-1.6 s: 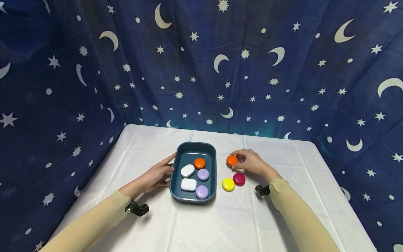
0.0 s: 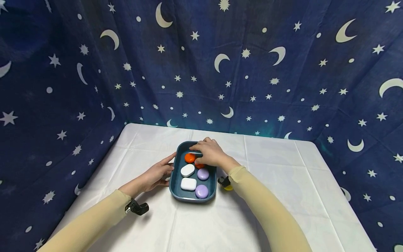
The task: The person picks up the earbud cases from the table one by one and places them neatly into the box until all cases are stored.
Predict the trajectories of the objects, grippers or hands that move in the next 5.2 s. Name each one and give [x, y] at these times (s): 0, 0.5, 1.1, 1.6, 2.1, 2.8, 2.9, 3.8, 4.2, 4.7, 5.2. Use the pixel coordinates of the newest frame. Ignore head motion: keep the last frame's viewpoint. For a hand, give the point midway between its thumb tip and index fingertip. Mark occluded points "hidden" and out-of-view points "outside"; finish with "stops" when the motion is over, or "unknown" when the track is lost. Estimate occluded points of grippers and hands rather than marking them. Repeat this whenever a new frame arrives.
round magenta earbud case: [239, 179] [239, 179] [239, 179] [239, 179] [239, 179] [239, 179] [239, 178] [211, 165] [202, 169] [197, 176] [197, 176]
right hand: [193, 156] [202, 150] [226, 152] [237, 166] [240, 178] [240, 181] [240, 181] [212, 167] [203, 172] [202, 164] [216, 156]

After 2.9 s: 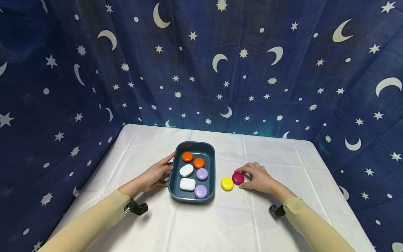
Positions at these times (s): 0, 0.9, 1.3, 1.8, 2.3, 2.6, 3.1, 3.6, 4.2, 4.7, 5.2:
round magenta earbud case: [238, 178] [210, 165] [201, 169] [195, 176] stops
round yellow earbud case: [227, 184] [227, 184] [227, 184] [227, 184] [227, 184] [227, 184] [227, 184] [227, 184] [227, 184] [227, 184] [226, 169]
right hand: [239, 181] [210, 167] [201, 172] [201, 165] [215, 156] [219, 157] [227, 168] [229, 182] [229, 185] [228, 187] [227, 171]

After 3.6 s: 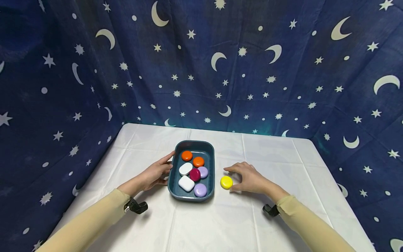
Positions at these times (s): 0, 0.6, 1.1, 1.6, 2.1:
round yellow earbud case: [226, 182] [226, 182] [227, 182] [225, 168] [209, 160]
right hand: [228, 181] [228, 184] [228, 185] [226, 170] [210, 162]

